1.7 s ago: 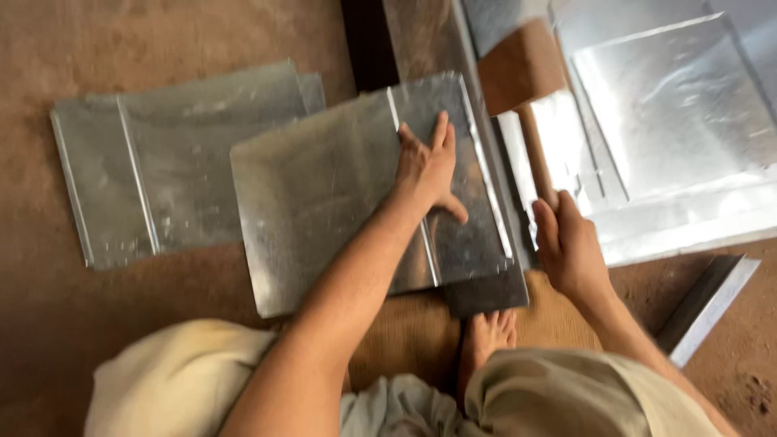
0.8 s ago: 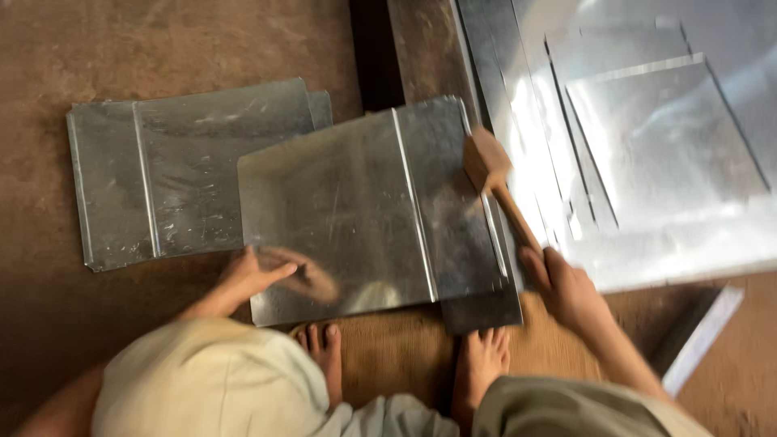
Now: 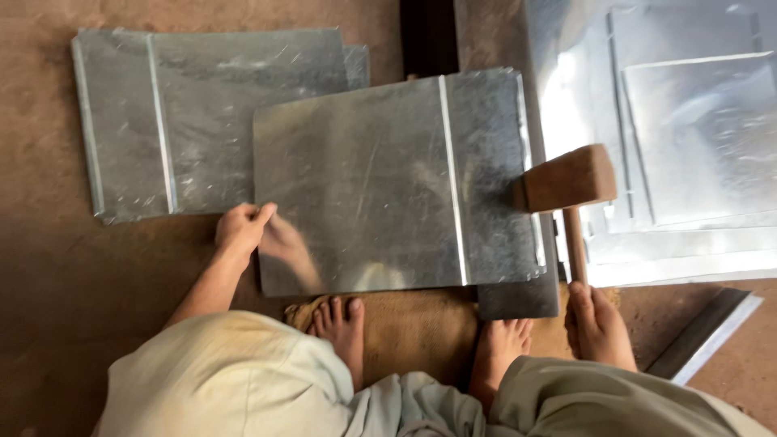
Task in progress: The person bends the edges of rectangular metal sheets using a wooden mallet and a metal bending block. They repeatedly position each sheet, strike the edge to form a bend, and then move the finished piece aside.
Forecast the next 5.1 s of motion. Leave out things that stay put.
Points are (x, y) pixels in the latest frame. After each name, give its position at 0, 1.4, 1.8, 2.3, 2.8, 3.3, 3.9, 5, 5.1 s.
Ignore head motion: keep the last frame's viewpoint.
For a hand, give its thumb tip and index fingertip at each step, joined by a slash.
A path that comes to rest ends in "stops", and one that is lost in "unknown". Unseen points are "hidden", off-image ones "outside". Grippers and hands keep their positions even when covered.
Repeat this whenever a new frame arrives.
wooden mallet: (568, 194) (638, 227) (599, 143) (597, 153) (629, 186) (570, 74) (606, 110) (600, 233) (637, 232)
bunch of creased rectangular metal sheets: (398, 188) (389, 178) (404, 185) (413, 186) (417, 199) (411, 195) stops
left hand: (272, 209)/(260, 216) (281, 197)/(256, 218) (281, 206)/(263, 227) (299, 211)/(258, 202) (483, 208)/(473, 143) (518, 230)/(510, 130) (515, 234)/(506, 131) stops
right hand: (582, 291)/(574, 314) (613, 317)/(608, 333) (562, 235)/(583, 245) (560, 242)/(578, 252) (633, 303)/(650, 267) (584, 173)/(593, 139) (612, 225)/(624, 190) (614, 333)/(628, 304) (631, 333)/(650, 305)

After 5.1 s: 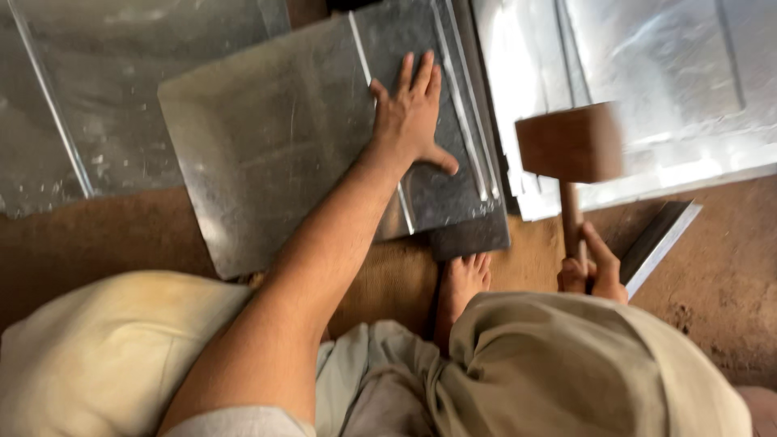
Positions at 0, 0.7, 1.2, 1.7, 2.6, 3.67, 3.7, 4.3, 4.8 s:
wooden mallet: (568, 158) (546, 166) (604, 157) (529, 156) (507, 8) hidden hidden hidden (551, 294)
bunch of creased rectangular metal sheets: (334, 136) (331, 134) (329, 138) (331, 135) (339, 138) (319, 73) (304, 50) (121, 31) (128, 79)
left hand: (448, 179)/(430, 66) (447, 175)/(426, 61) (445, 174)/(425, 62) (445, 177)/(427, 61) (446, 176)/(427, 57) outside outside outside/(18, 145) (252, 60)/(241, 57)
right hand: (566, 262)/(583, 231) (553, 248)/(571, 215) (587, 257)/(604, 233) (552, 262)/(566, 229) (516, 142)/(527, 100) (450, 238)/(460, 220) (450, 235)/(460, 220) (448, 256)/(452, 243) (525, 297)/(523, 287)

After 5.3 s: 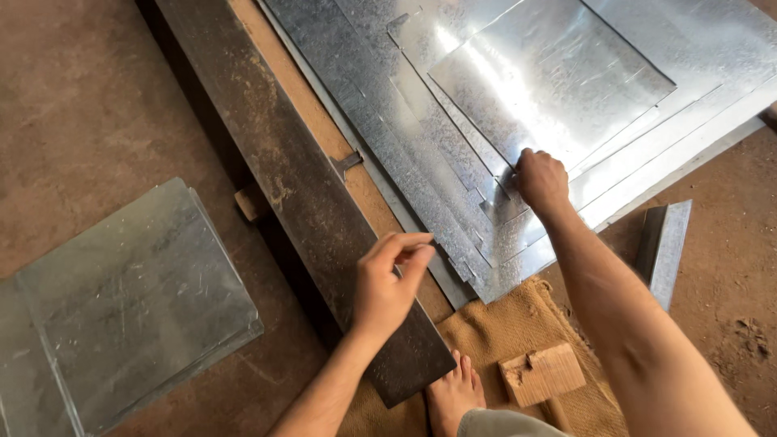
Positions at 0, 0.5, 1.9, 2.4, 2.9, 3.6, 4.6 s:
wooden mallet: (543, 376) (543, 376) (543, 376) (543, 376) (506, 308) (496, 242) (373, 124)
square metal sheet: (552, 79) (448, 215) (279, 305) (282, 293) (280, 302) (273, 301) (273, 299)
metal angle bar: (663, 255) (663, 255) (361, 218) (369, 224) (369, 231) (371, 235) (362, 223)
left hand: (427, 249)/(427, 235) (356, 213)/(336, 191) (346, 208)/(315, 191) (340, 213)/(313, 194) (332, 226)/(315, 206) (317, 229)/(315, 208) (316, 225)/(309, 202)
right hand: (514, 176)/(520, 168) (604, 295)/(630, 282) (392, 306)/(386, 273) (538, 406)/(540, 375) (550, 403)/(549, 357) (521, 335)/(521, 294) (417, 203)/(414, 176)

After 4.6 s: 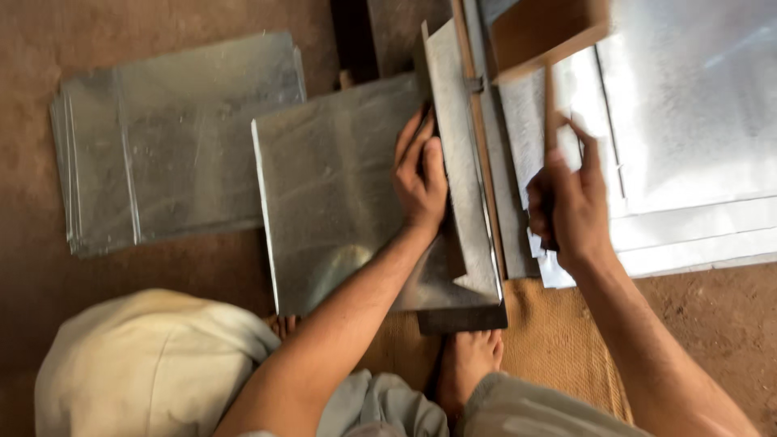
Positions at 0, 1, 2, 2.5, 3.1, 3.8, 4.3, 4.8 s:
wooden mallet: (549, 49) (570, 76) (531, 67) (517, 119) (532, 140) (643, 152) (563, 194) (527, 249)
square metal sheet: (370, 194) (367, 190) (370, 187) (371, 177) (369, 169) (366, 172) (369, 164) (362, 166)
metal angle bar: (459, 158) (460, 151) (460, 148) (459, 141) (453, 136) (461, 151) (461, 143) (462, 149)
left hand: (430, 139)/(432, 111) (432, 130)/(430, 107) (432, 128)/(434, 104) (431, 117)/(433, 92) (426, 108)/(426, 84) (426, 106)/(423, 83) (433, 113)/(442, 84) (429, 108)/(438, 91)
right hand: (550, 159)/(554, 130) (572, 133)/(592, 93) (545, 201)/(549, 161) (546, 239)/(545, 201) (555, 267)/(554, 228) (626, 270)/(650, 235) (585, 328)/(583, 285) (560, 357)/(565, 314)

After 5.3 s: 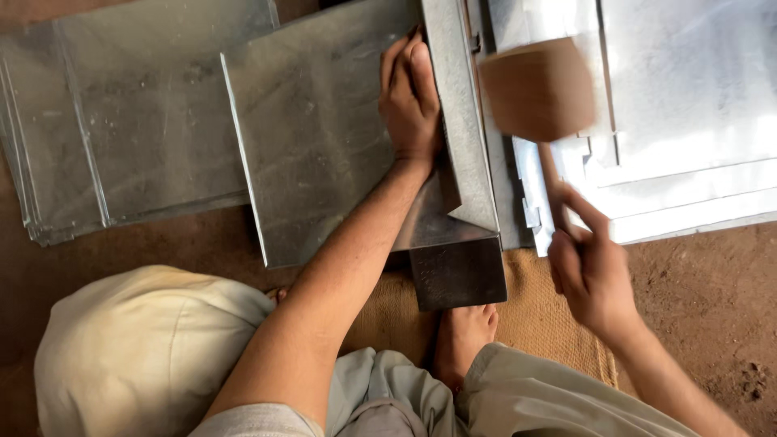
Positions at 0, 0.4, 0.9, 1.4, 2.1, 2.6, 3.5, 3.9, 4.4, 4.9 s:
wooden mallet: (539, 107) (609, 30) (607, 144) (646, 147) (646, 147) (627, 155) outside outside outside (651, 67)
square metal sheet: (352, 127) (358, 134) (389, 139) (468, 166) (373, 141) (362, 152) (363, 152) (360, 150) stops
metal angle bar: (459, 109) (449, 86) (464, 109) (443, 83) (408, 127) (452, 120) (453, 119) (453, 121) (451, 117) (453, 112)
left hand: (417, 55)/(421, 33) (426, 62)/(427, 38) (463, 88)/(428, 49) (425, 74)/outside (397, 92)/(374, 53) (428, 104)/(414, 71) (419, 104)/(450, 113) (421, 110)/(445, 125) stops
right hand: (564, 242)/(569, 196) (582, 188)/(584, 164) (565, 247)/(567, 273) (659, 191)/(646, 184) (471, 139)/(484, 99) (547, 182)/(586, 166) (559, 47)/(531, 94) (510, 91)/(509, 133) (568, 111)/(548, 143) (598, 194)/(564, 228)

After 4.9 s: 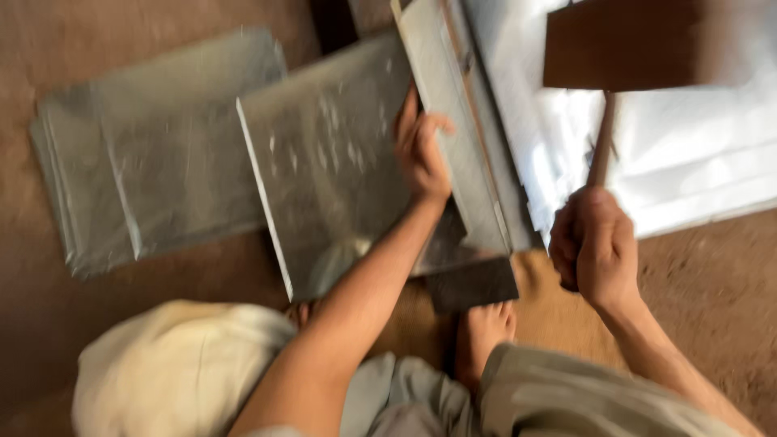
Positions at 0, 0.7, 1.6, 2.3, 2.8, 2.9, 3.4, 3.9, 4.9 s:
wooden mallet: (625, 61) (550, 231) (541, 204) (614, 129) (526, 73) (606, 48) outside outside (713, 53)
metal angle bar: (452, 121) (457, 141) (465, 156) (458, 153) (449, 132) (455, 141) (449, 129) (447, 128) (470, 131)
left hand: (420, 127)/(446, 133) (426, 127)/(437, 102) (429, 130)/(444, 105) (425, 133)/(416, 97) (421, 127)/(423, 92) (417, 123)/(421, 91) (416, 128)/(421, 92) (411, 125)/(415, 89) (446, 114)/(448, 98)
right hand: (598, 186)/(570, 221) (588, 323)/(585, 338) (572, 305)/(567, 317) (612, 240)/(583, 260) (557, 193)/(548, 229) (602, 169)/(573, 203) (546, 130)/(539, 170) (518, 101)/(514, 138) (642, 146)/(609, 175)

